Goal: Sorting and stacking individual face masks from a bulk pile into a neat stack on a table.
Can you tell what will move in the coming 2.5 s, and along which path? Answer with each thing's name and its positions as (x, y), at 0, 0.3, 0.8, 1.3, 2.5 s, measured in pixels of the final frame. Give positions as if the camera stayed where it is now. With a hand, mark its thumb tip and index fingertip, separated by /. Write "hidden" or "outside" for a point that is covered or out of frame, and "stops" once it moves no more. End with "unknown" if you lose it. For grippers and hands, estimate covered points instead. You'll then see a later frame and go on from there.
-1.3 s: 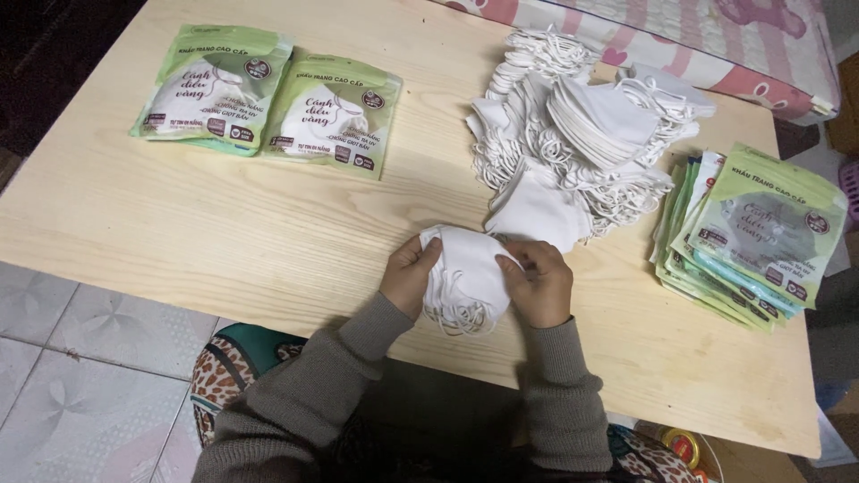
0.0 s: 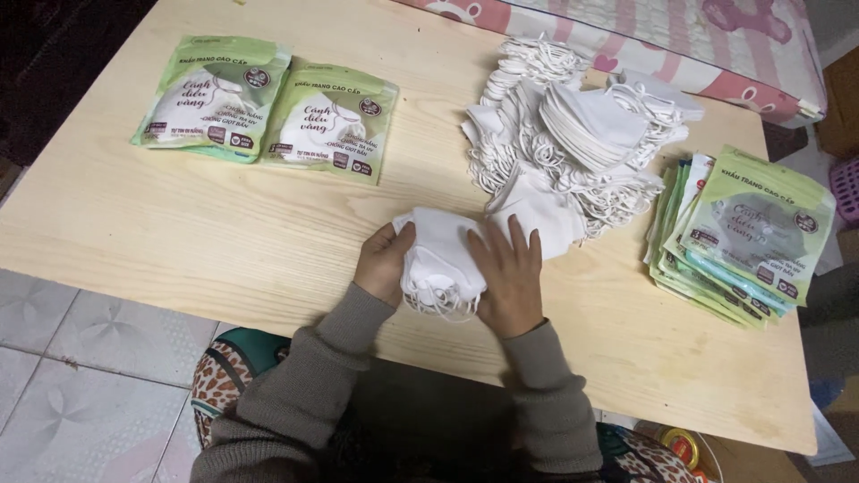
stack of white face masks: (442, 259) (444, 278) (444, 267) (449, 259) (464, 268)
left hand: (415, 220)/(423, 218) (410, 217)/(401, 197) (415, 222)/(441, 220) (418, 233)/(437, 211) (396, 222)/(397, 205)
right hand: (481, 271)/(471, 231) (451, 277)/(455, 253) (440, 290)/(465, 236) (441, 291)/(489, 218) (460, 278)/(481, 247)

